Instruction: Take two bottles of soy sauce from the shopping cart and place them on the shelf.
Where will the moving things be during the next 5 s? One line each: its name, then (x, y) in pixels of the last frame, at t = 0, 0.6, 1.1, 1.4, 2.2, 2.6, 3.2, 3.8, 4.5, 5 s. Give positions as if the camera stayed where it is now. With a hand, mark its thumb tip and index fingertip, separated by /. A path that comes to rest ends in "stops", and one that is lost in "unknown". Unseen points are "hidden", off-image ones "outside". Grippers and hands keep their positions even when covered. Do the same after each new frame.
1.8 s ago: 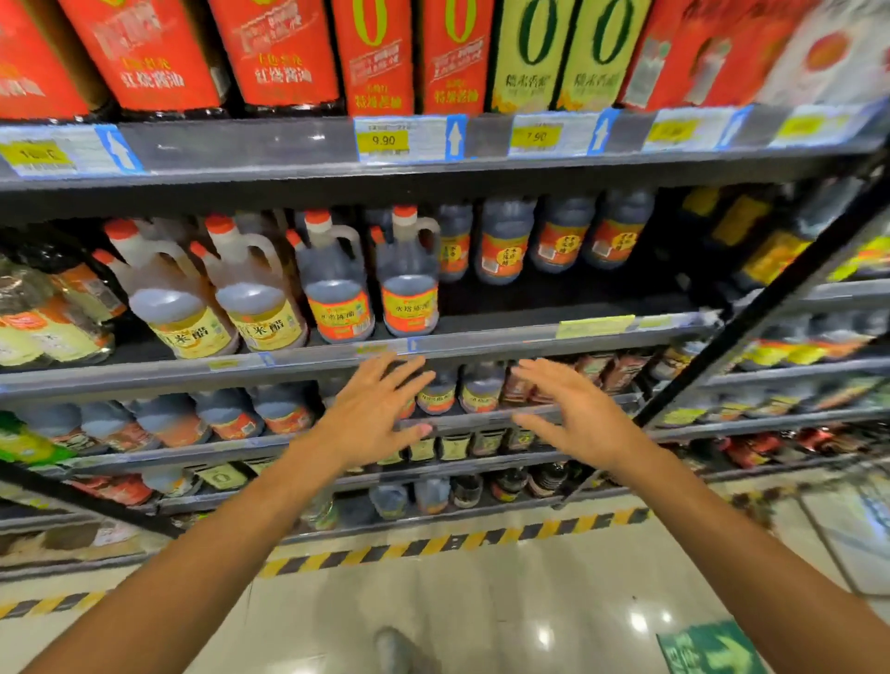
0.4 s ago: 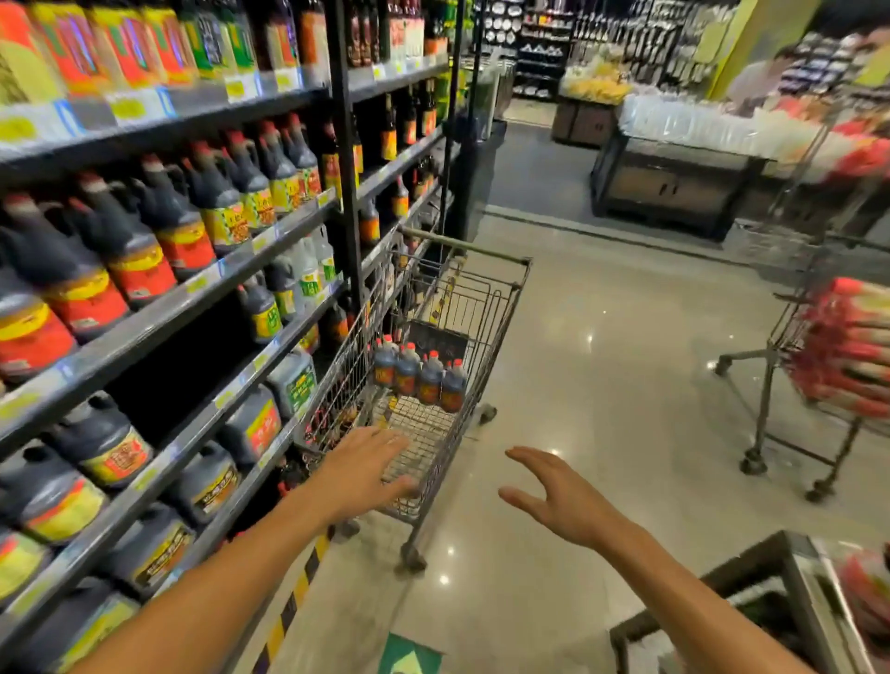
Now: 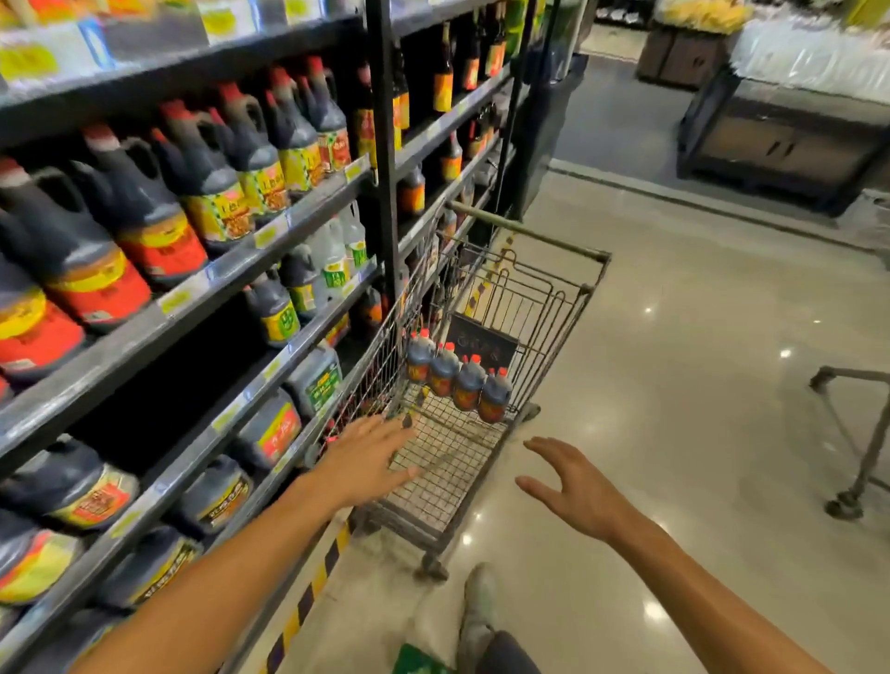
soy sauce jug with red cap: (469, 384) (469, 384) (469, 384) (464, 386) (440, 386) (428, 386) (426, 388) (409, 380) (383, 325) (310, 313)
soy sauce jug with red cap: (495, 396) (495, 396) (495, 396) (495, 396) (495, 396) (495, 396) (496, 394) (479, 387) (463, 311) (423, 276)
left hand: (425, 468)/(418, 424) (443, 383)/(435, 369) (445, 403)/(439, 391) (440, 403)/(434, 390) (446, 390)/(440, 375) (441, 386)/(430, 369) (437, 389)/(426, 374) (422, 380)/(409, 367) (403, 329)/(382, 308) (355, 303)/(298, 289)
right hand: (520, 479)/(525, 439) (487, 363)/(490, 366) (473, 363)/(476, 351) (468, 373)/(472, 369) (441, 351)/(442, 352) (469, 351)/(472, 352) (474, 392)/(502, 398) (459, 389)/(483, 388) (449, 316)/(472, 307) (420, 290)/(425, 277)

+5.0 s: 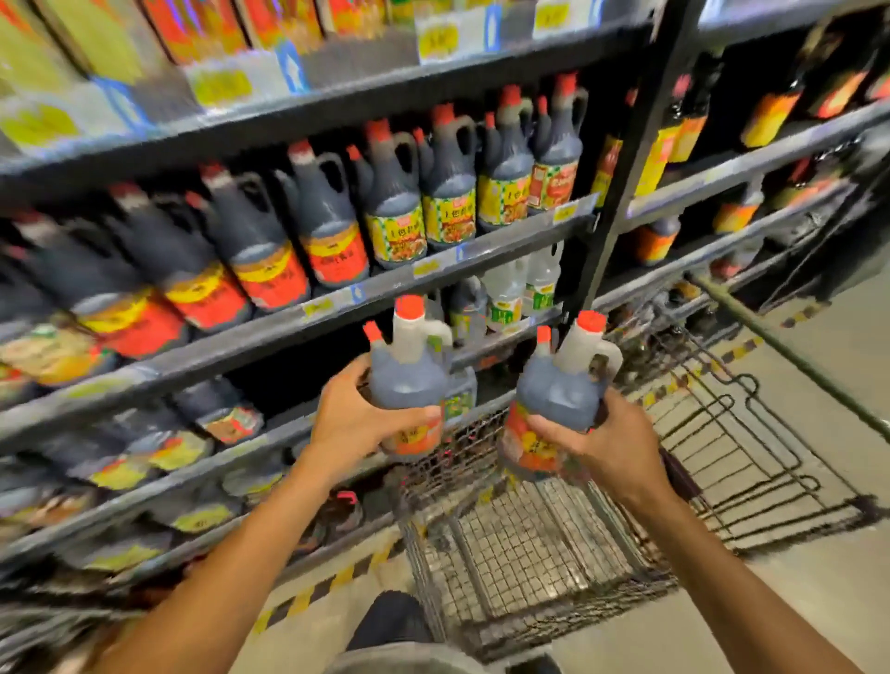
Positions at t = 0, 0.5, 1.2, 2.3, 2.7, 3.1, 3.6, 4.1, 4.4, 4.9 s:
soy sauce jug with red cap: (407, 379) outside hidden hidden outside outside outside outside outside outside
soy sauce jug with red cap: (556, 399) (315, 523) hidden outside outside outside outside outside outside outside
left hand: (435, 410)/(400, 354) outside unknown
right hand: (534, 424)/(565, 395) (313, 594)/(314, 471) unknown

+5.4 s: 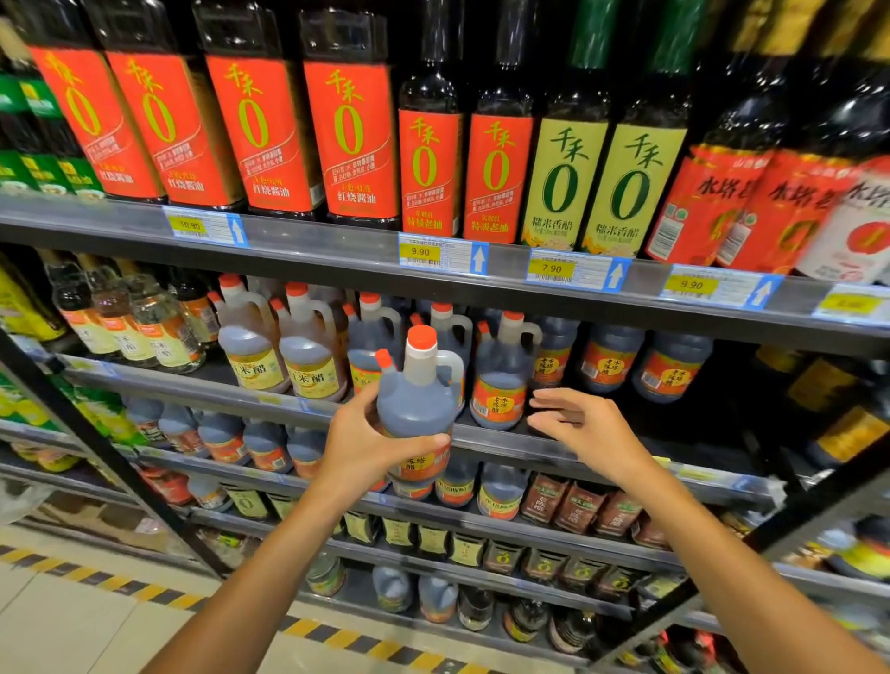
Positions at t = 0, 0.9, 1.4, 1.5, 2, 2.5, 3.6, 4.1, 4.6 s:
soy sauce jug with red cap: (416, 406) (594, 398) (590, 393) (588, 389) (584, 388) (581, 386) (563, 384) stops
left hand: (444, 441)/(412, 379) (611, 435)/(594, 358) (625, 432)/(574, 390) (623, 426)/(569, 389) (574, 416)/(545, 381) (540, 388)/(471, 368) (528, 390)/(472, 385) (555, 489)/(555, 442) outside
right hand: (532, 427)/(535, 396) (650, 415)/(635, 383) (629, 381)/(623, 386) (626, 374)/(625, 390) (616, 355)/(607, 349) (580, 413)/(601, 412) (572, 424)/(596, 416) (651, 499)/(660, 454) outside

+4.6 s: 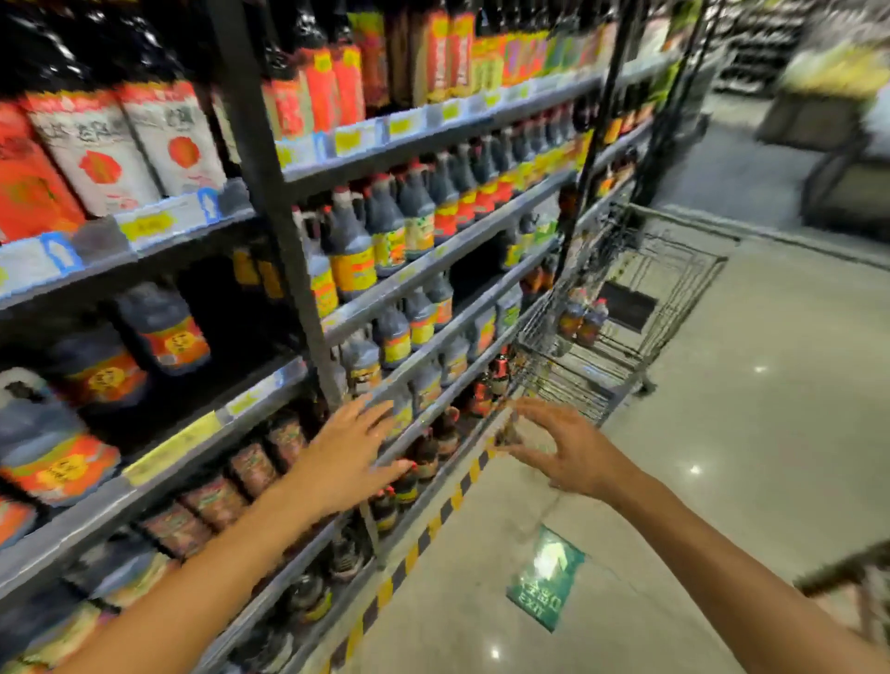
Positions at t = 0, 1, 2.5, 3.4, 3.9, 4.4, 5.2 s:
soy sauce jug with red cap: (591, 322) (591, 322) (597, 316) (592, 316) (584, 319) (568, 330) (566, 326)
left hand: (412, 463)/(403, 412) (617, 319)/(600, 311) (578, 337)/(575, 337) (601, 315)/(590, 307) (594, 318)/(583, 311) (583, 325)/(571, 315) (583, 319)/(568, 313)
right hand: (508, 444)/(512, 405) (679, 325)/(683, 311) (603, 306)/(605, 305) (597, 292)/(596, 298) (596, 298)/(589, 300) (574, 313)/(587, 310) (586, 317)/(592, 309)

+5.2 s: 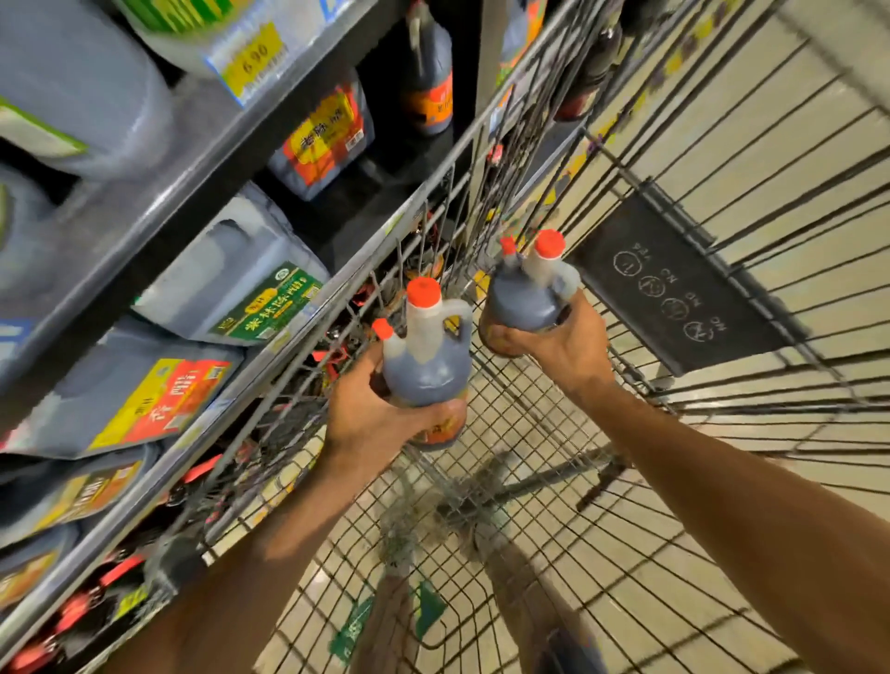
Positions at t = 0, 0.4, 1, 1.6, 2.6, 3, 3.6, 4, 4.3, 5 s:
soy sauce jug with red cap: (426, 366) (356, 487) hidden hidden hidden hidden hidden hidden hidden hidden
soy sauce jug with red cap: (524, 296) (627, 430) hidden hidden hidden hidden hidden hidden hidden hidden
left hand: (449, 415)/(417, 358) (414, 584)/(347, 452) unknown
right hand: (502, 334)/(542, 288) (571, 505)/(637, 403) unknown

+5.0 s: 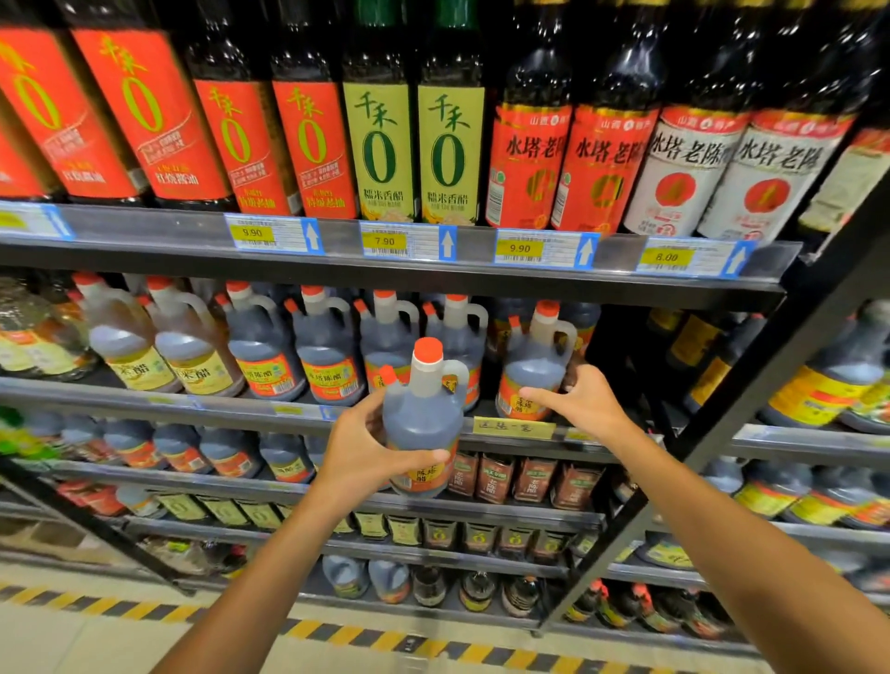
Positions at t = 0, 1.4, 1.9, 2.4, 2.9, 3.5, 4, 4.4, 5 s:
soy sauce jug with red cap: (423, 418) (468, 418) (599, 412) (618, 388) (606, 367) stops
left hand: (440, 457)/(417, 395) (492, 460)/(461, 397) (618, 451)/(598, 374) (630, 426)/(602, 383) (624, 399)/(586, 375) (600, 439)/(572, 383) (556, 414)/(532, 377) (544, 378)/(493, 369) (462, 410)/(436, 380)
right hand: (521, 395)/(533, 377) (567, 417)/(570, 369) (653, 418)/(632, 382) (658, 377)/(644, 363) (647, 348)/(642, 357) (604, 370)/(635, 361) (588, 383)/(630, 361) (581, 383)/(621, 369) (601, 406)/(639, 381)

